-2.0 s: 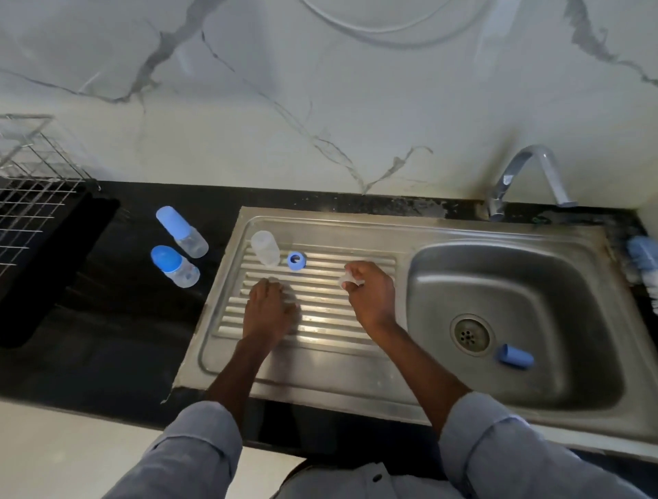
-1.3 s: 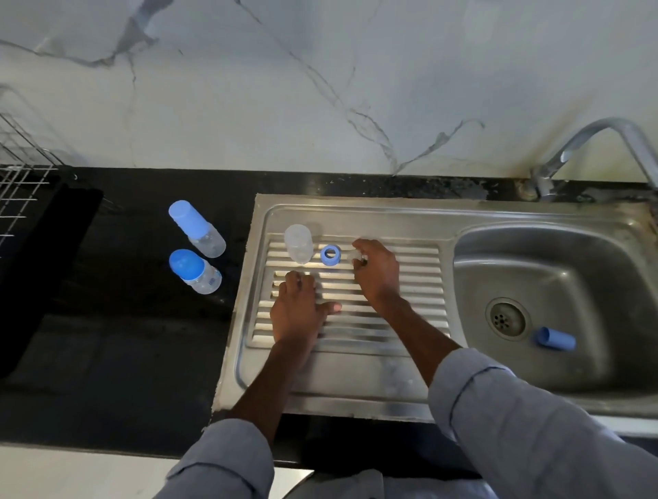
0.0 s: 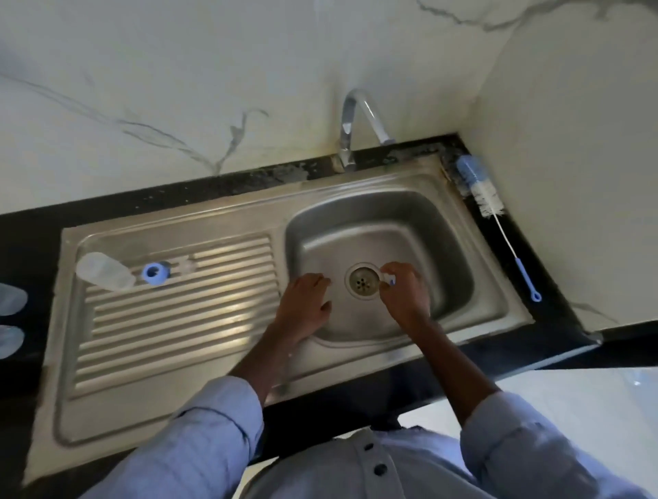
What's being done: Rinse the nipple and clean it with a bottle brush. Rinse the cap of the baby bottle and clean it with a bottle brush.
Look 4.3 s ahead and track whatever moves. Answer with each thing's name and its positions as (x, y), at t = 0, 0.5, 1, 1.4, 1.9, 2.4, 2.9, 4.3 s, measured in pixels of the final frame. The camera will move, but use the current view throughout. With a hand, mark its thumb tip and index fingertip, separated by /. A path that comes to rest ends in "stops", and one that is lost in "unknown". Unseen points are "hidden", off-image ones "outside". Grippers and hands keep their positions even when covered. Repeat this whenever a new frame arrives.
light blue bottle cap: (390, 279) (388, 271) (387, 264) (381, 183) (364, 181) (368, 168) (364, 161) (427, 216)
left hand: (328, 305)/(329, 285) (325, 310)/(323, 292) (334, 274)/(330, 258) (356, 163)/(345, 163) (332, 163)/(336, 178) (323, 164)/(331, 175) (328, 160)/(336, 162) (419, 213)/(422, 221)
right hand: (385, 288)/(383, 271) (401, 290)/(393, 276) (379, 258)/(390, 239) (373, 200)/(382, 179) (361, 190)/(367, 173) (358, 169)/(364, 168) (360, 162)/(363, 158) (434, 232)/(427, 206)

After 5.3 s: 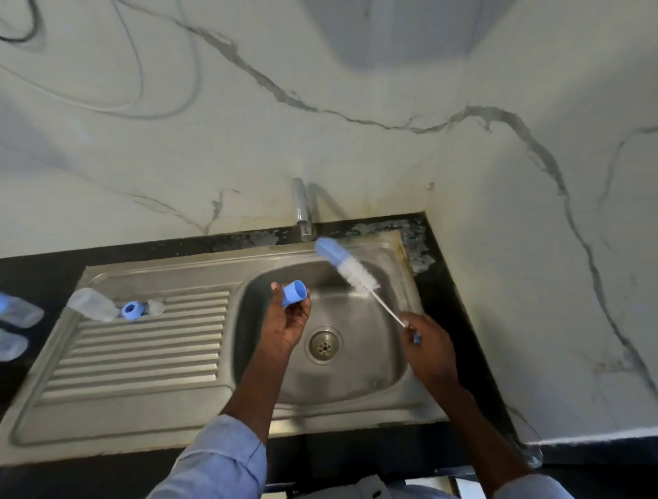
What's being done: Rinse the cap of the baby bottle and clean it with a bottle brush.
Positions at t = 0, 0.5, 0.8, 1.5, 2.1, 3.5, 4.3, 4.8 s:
light blue bottle cap: (294, 293) (260, 276) (248, 272) (252, 277) (252, 281) (261, 288) stops
blue and white bottle brush: (362, 279) (303, 294) (300, 292) (302, 297) (302, 301) (290, 281) (283, 289) (282, 283)
left hand: (279, 282)/(295, 290) (247, 264)/(253, 270) (239, 263)/(247, 266) (245, 272)/(251, 273) (246, 276)/(252, 277) (263, 276)/(270, 273) (257, 277)/(274, 274) (257, 273)/(274, 274)
right hand: (408, 334)/(398, 320) (356, 332)/(342, 318) (348, 325)/(337, 315) (349, 327)/(341, 317) (350, 329)/(341, 320) (336, 325)/(322, 310) stops

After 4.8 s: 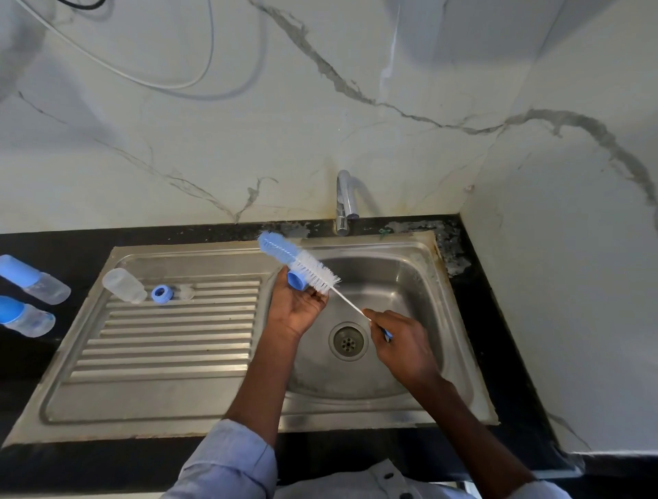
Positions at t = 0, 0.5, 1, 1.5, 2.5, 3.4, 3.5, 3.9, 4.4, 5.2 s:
light blue bottle cap: (297, 279) (299, 280) (302, 284) (307, 281) (305, 285) (309, 280) (307, 281) (304, 284) (309, 286) (332, 285)
blue and white bottle brush: (319, 276) (321, 275) (326, 279) (330, 275) (321, 280) (333, 270) (331, 274) (327, 281) (347, 271) (389, 278)
left hand: (298, 264)/(314, 266) (300, 264)/(319, 264) (299, 264)/(319, 273) (305, 266)/(322, 270) (310, 273)/(321, 270) (302, 271)/(312, 272) (300, 272)/(310, 273) (302, 273)/(312, 270) (310, 276)/(309, 271) (326, 279)/(331, 278)
right hand: (376, 325)/(364, 308) (378, 324)/(366, 308) (382, 328)/(369, 311) (384, 327)/(372, 310) (385, 330)/(375, 309) (386, 321)/(376, 305) (387, 324)/(376, 308) (382, 331)/(371, 315) (397, 327)/(388, 309) (430, 336)/(420, 322)

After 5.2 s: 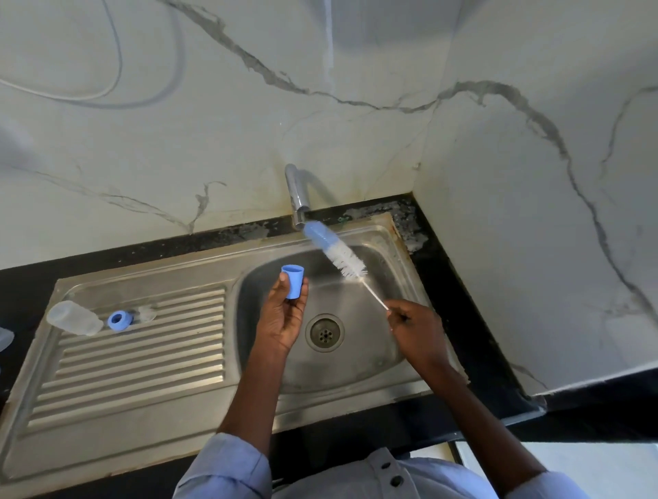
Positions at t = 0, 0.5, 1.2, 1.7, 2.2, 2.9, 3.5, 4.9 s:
light blue bottle cap: (293, 281) (359, 281) (341, 254) (311, 239) (313, 236) (304, 242) (294, 232) (300, 235)
blue and white bottle brush: (350, 264) (432, 252) stops
left hand: (286, 276)/(292, 274) (351, 270)/(363, 280) (323, 257)/(334, 266) (297, 221)/(291, 221) (289, 229)/(295, 228) (291, 228)/(293, 227) (291, 230)/(291, 229) (291, 222)/(288, 223)
right hand: (393, 314)/(383, 302) (452, 308)/(450, 302) (331, 259)/(336, 249) (304, 254)/(311, 236) (308, 245)/(314, 234) (299, 237)/(302, 241) (292, 234)/(296, 237) (301, 245)/(304, 226)

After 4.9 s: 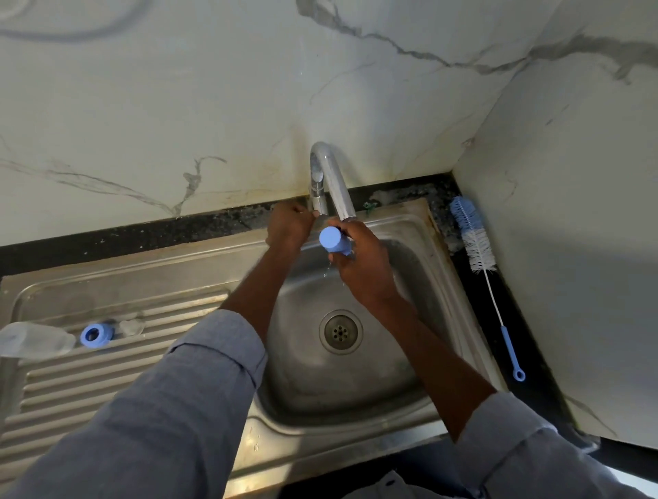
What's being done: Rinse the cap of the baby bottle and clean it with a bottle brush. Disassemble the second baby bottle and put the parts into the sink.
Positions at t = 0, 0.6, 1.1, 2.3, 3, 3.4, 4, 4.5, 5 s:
light blue bottle cap: (334, 241) (367, 298) (318, 347) (155, 319) stops
small clear baby bottle: hidden outside outside outside outside outside outside (2, 389) (175, 350)
dark blue domed bottle cap: hidden hidden outside outside outside outside outside (4, 406) (206, 380)
left hand: (314, 214)/(312, 216) (281, 307)/(284, 299) (193, 413)/(192, 394) (110, 401)/(59, 384) outside outside outside outside (166, 382)/(188, 356)
right hand: (334, 253)/(339, 227) (358, 309)/(369, 284) (312, 366)/(323, 346) (155, 339)/(159, 313) (30, 432)/(10, 431) outside outside outside/(8, 389) (206, 358)/(209, 374)

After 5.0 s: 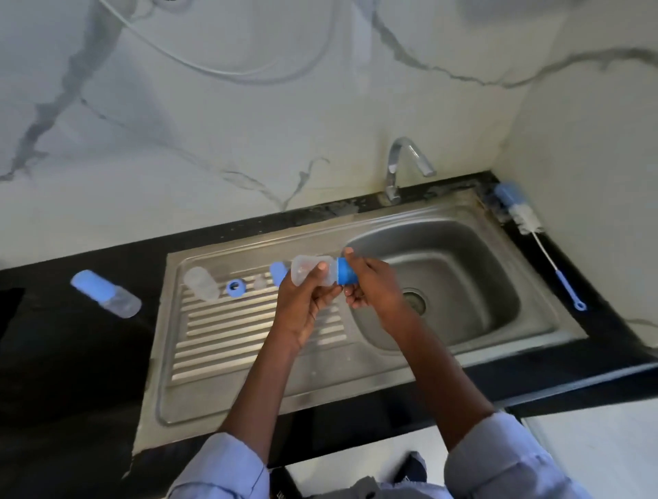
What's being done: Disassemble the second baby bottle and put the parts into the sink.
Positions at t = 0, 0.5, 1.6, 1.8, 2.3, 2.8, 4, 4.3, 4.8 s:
small clear baby bottle: (311, 271) (351, 270) (390, 298) (387, 307) (390, 292) (394, 262) (389, 251) (383, 283) (384, 334)
dark blue domed bottle cap: (347, 271) (392, 267) (457, 296) (455, 303) (461, 319) (461, 319) (461, 319) (461, 319) hidden
blue screw ring with nipple: hidden hidden (419, 287) (416, 296) (417, 280) (429, 255) (431, 243) (428, 270) (427, 302)
left hand: (327, 264)/(328, 264) (370, 255)/(364, 258) (408, 284)/(408, 294) (406, 292)/(402, 302) (403, 277)/(403, 285) (413, 248)/(412, 257) (405, 236)/(405, 245) (396, 264)/(386, 277) (391, 312)/(376, 322)
right hand: (352, 248)/(346, 271) (391, 261)/(385, 258) (460, 306)/(460, 291) (463, 307)/(460, 297) (429, 252)/(428, 271) (427, 245)/(427, 255) (425, 253)/(420, 239) (426, 257)/(424, 266) (421, 299)/(423, 297)

